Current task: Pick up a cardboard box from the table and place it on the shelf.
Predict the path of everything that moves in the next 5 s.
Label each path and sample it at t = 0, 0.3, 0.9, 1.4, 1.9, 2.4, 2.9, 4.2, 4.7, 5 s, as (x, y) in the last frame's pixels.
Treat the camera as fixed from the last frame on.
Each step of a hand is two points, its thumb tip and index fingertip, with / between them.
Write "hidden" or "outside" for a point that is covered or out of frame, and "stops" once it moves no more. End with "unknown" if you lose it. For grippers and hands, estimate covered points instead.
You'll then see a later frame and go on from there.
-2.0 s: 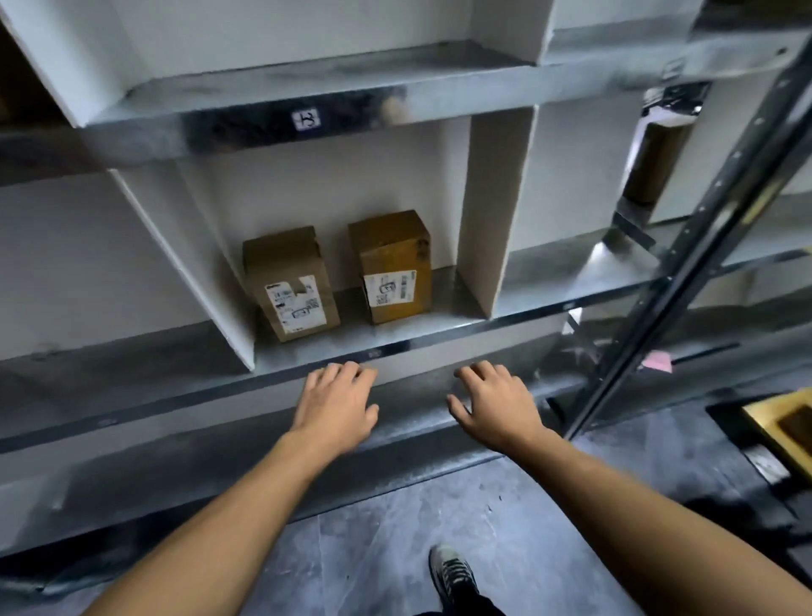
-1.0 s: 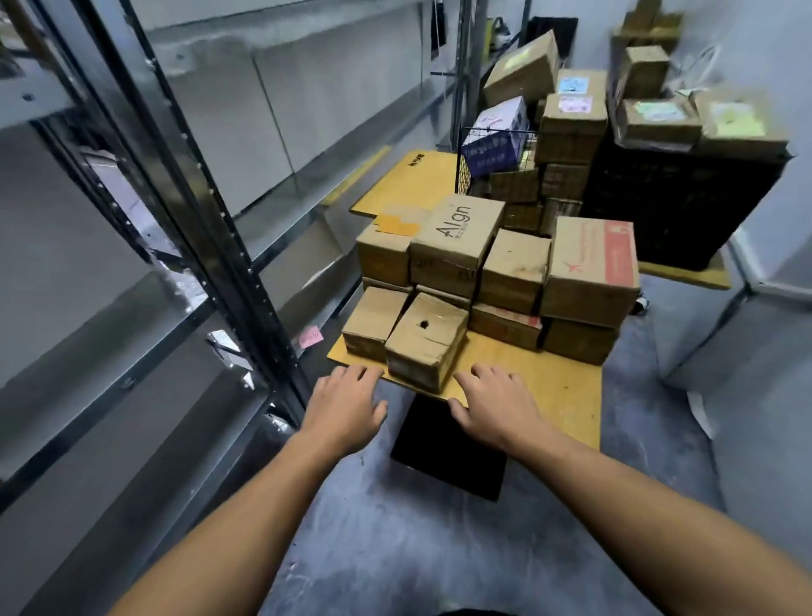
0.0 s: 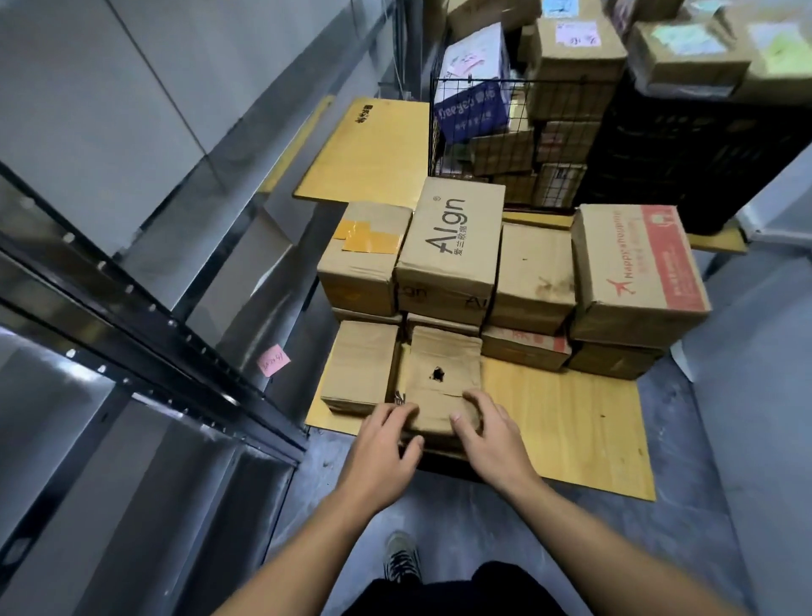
worn cardboard box with a hole and white tape: (440, 382) (453, 383) (476, 389) (472, 375) (433, 405) (302, 493) (147, 567) outside outside outside
left hand: (420, 435)/(418, 406) (427, 419)/(432, 387) (489, 443)/(449, 391) (476, 446)/(428, 402) (448, 486)/(410, 442) (339, 608)/(271, 576) outside outside outside outside
right hand: (453, 413)/(460, 391) (480, 412)/(484, 394) (535, 434)/(515, 399) (538, 419)/(530, 385) (523, 439)/(495, 396) (378, 553)/(360, 463) outside/(199, 519) outside outside outside

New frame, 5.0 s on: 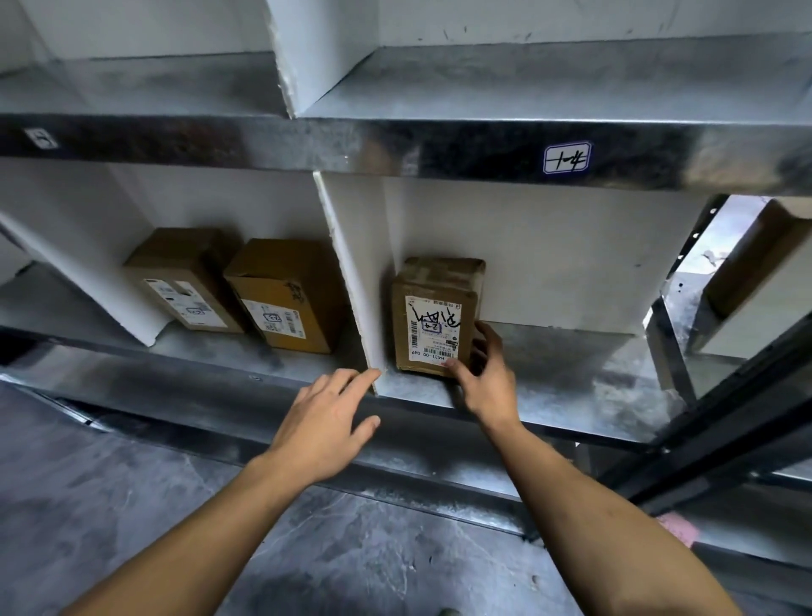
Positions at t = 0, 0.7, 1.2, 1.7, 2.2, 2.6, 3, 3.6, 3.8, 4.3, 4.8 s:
left hand: (380, 408)/(378, 357) (368, 429)/(374, 375) (426, 510)/(453, 460) outside outside outside outside outside outside outside outside
right hand: (445, 361)/(473, 327) (459, 392)/(487, 368) (517, 574)/(557, 545) outside outside outside outside outside outside outside outside

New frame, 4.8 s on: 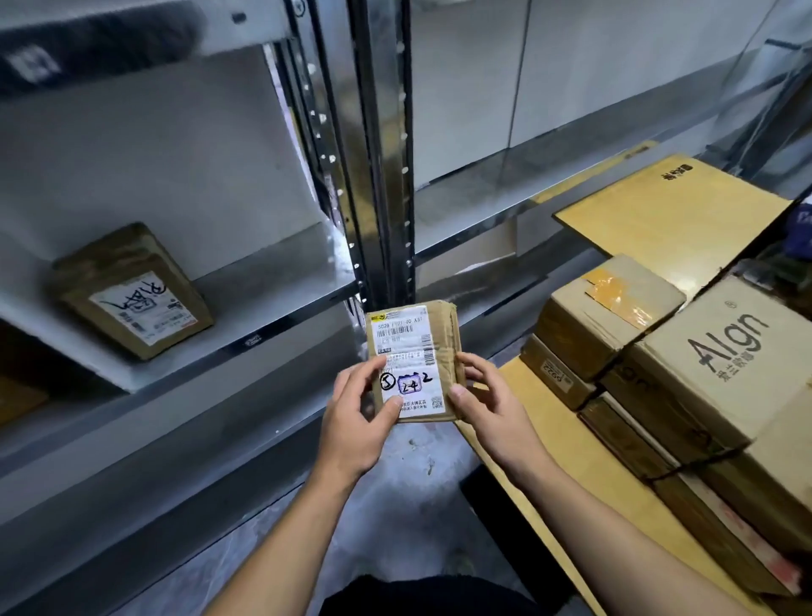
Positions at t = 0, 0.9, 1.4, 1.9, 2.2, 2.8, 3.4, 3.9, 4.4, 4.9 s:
small plain cardboard box with a shipping label: (414, 362) (270, 294) (251, 249) (256, 247) (254, 254) (247, 259) (247, 259) (247, 259) hidden hidden
left hand: (396, 399)/(388, 359) (231, 354)/(222, 322) (222, 330)/(206, 302) (230, 322)/(211, 300) (236, 323)/(217, 300) (229, 336)/(214, 309) (261, 398)/(265, 360) (439, 430)/(454, 392) outside outside
right hand: (450, 387)/(452, 355) (294, 319)/(299, 279) (276, 268)/(281, 234) (281, 264)/(280, 236) (278, 268)/(282, 243) (290, 284)/(297, 258) (352, 389)/(368, 373) (530, 480)/(555, 461) outside outside

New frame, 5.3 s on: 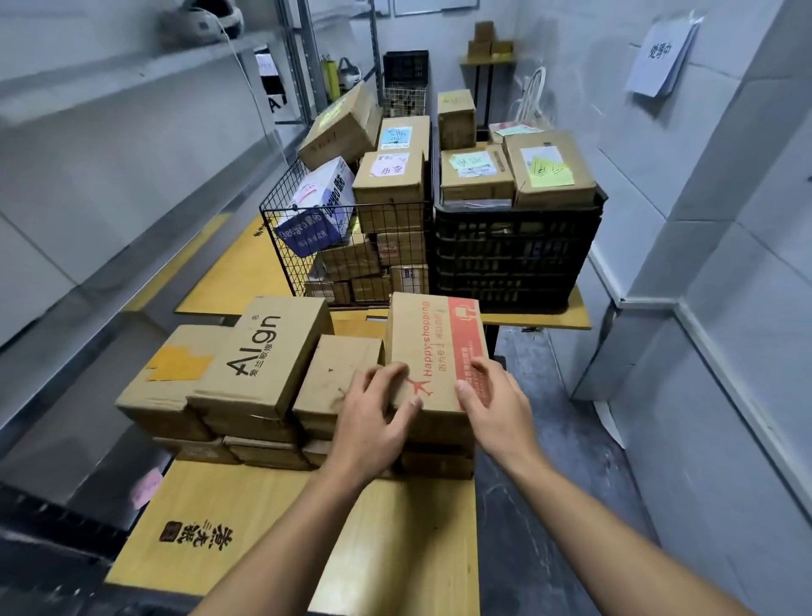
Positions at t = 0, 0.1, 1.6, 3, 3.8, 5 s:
cardboard box with red Happy Shopping print: (438, 362) (440, 350) (415, 322) hidden hidden hidden
left hand: (416, 392)/(403, 362) (417, 383)/(407, 353) (385, 371)/(364, 333) unknown
right hand: (461, 379)/(473, 355) (470, 376)/(481, 350) (485, 356)/(481, 328) unknown

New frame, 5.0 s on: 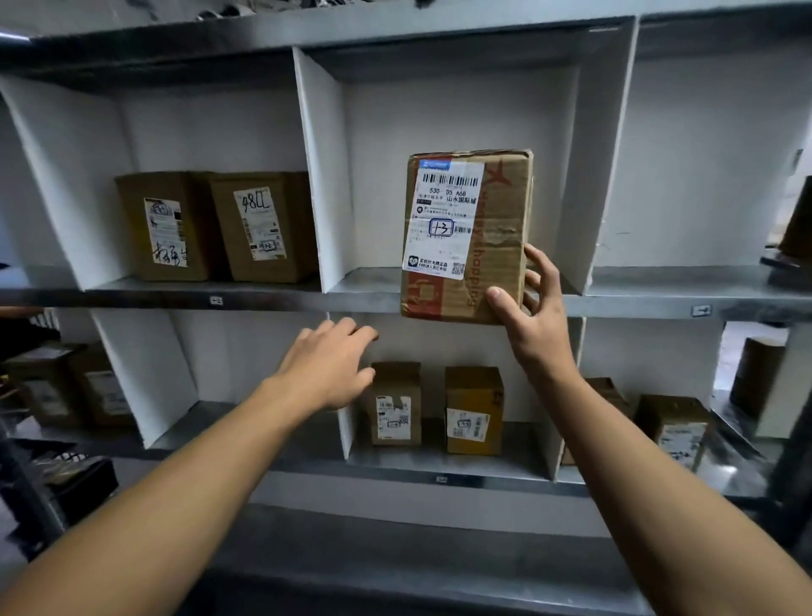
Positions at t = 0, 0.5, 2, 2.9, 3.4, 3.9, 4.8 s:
cardboard box with red Happy Shopping print: (466, 236) (403, 213) (388, 229) stops
left hand: (376, 362)/(377, 325) (362, 316)/(359, 284) (420, 399)/(429, 365) outside outside outside unknown
right hand: (490, 288)/(524, 246) (416, 241)/(440, 207) (463, 399)/(481, 381) unknown

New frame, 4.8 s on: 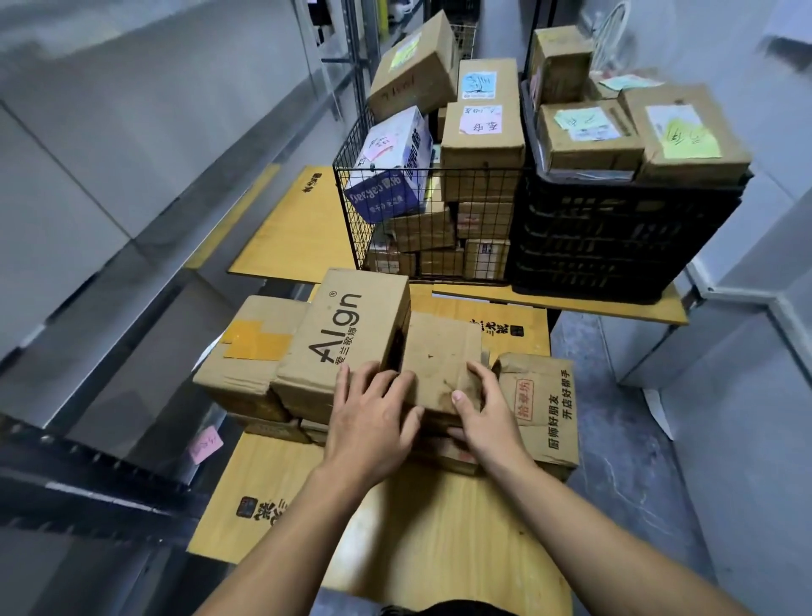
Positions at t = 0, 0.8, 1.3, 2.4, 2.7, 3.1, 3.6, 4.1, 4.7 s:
stained cardboard box with clear tape: (440, 365) (450, 348) (473, 361) outside outside hidden hidden hidden hidden
left hand: (420, 409)/(410, 379) (439, 394)/(422, 352) (459, 405)/(444, 369) outside unknown
right hand: (454, 390)/(461, 358) (494, 385)/(490, 351) (528, 399)/(528, 368) outside outside unknown

